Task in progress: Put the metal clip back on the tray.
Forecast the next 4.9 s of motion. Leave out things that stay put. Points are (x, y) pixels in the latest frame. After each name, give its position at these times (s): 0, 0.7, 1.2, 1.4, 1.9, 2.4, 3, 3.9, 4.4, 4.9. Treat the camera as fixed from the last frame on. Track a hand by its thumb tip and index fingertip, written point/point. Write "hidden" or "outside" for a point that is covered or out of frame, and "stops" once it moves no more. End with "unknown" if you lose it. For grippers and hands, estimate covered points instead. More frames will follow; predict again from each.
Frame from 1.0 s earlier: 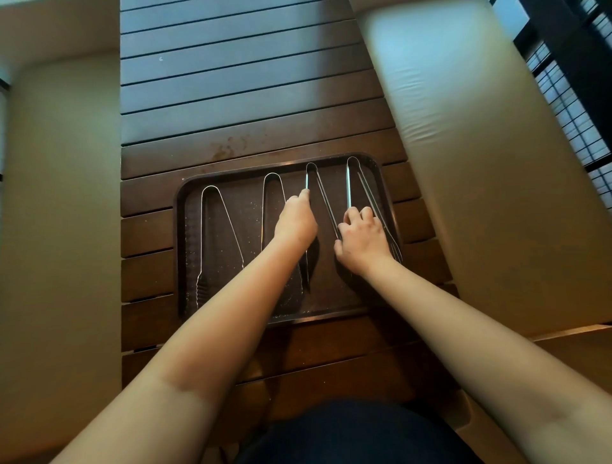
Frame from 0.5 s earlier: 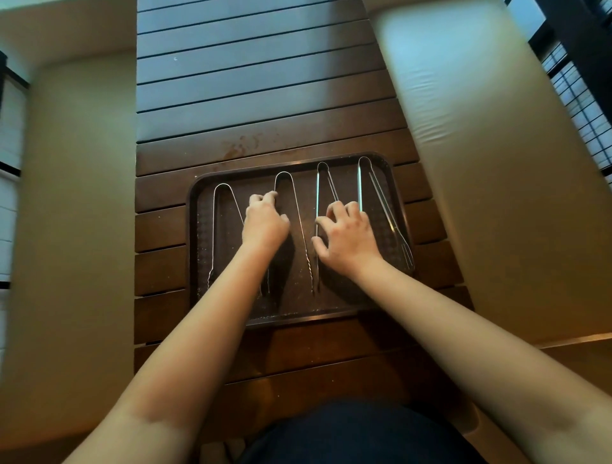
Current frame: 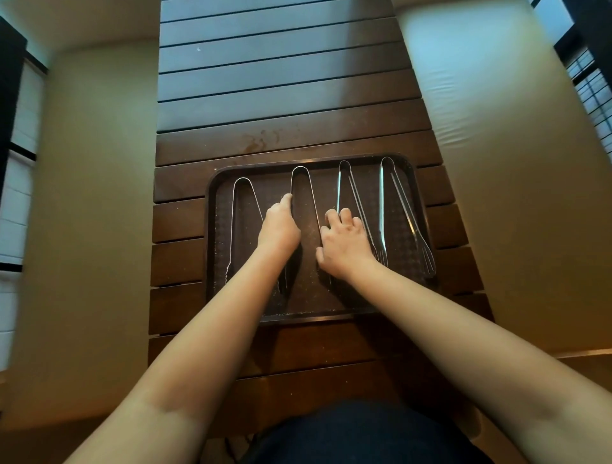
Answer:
left hand: (289, 226)/(288, 190) (243, 231)/(226, 205) (229, 230)/(223, 204) (229, 228)/(223, 203) (229, 222)/(222, 201) (229, 218)/(225, 198) (230, 225)/(225, 205) (269, 226)/(253, 198) (270, 230)/(254, 200) (271, 230)/(257, 199)
right hand: (316, 243)/(325, 231) (266, 266)/(264, 224) (262, 269)/(259, 228) (263, 265)/(259, 225) (257, 233)/(249, 204) (259, 230)/(256, 197) (275, 216)/(278, 189) (308, 218)/(303, 188) (310, 217)/(304, 184) (313, 214)/(305, 183)

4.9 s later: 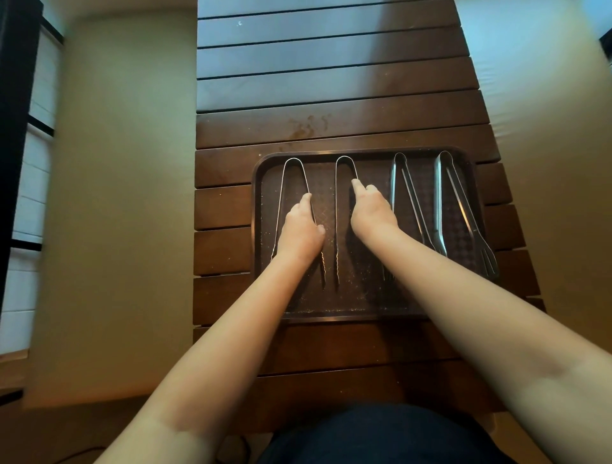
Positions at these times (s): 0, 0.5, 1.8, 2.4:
dark brown plastic tray: (369, 234) (369, 234) (370, 225) (362, 178)
thin metal tongs: (295, 218) (295, 219) (301, 187) (301, 187)
left hand: (323, 223)/(308, 189) (315, 211)/(300, 187) (254, 226)/(248, 209) (252, 180)/(244, 170)
right hand: (367, 207)/(358, 174) (355, 203)/(352, 172) (486, 236)/(486, 223) (471, 184)/(472, 174)

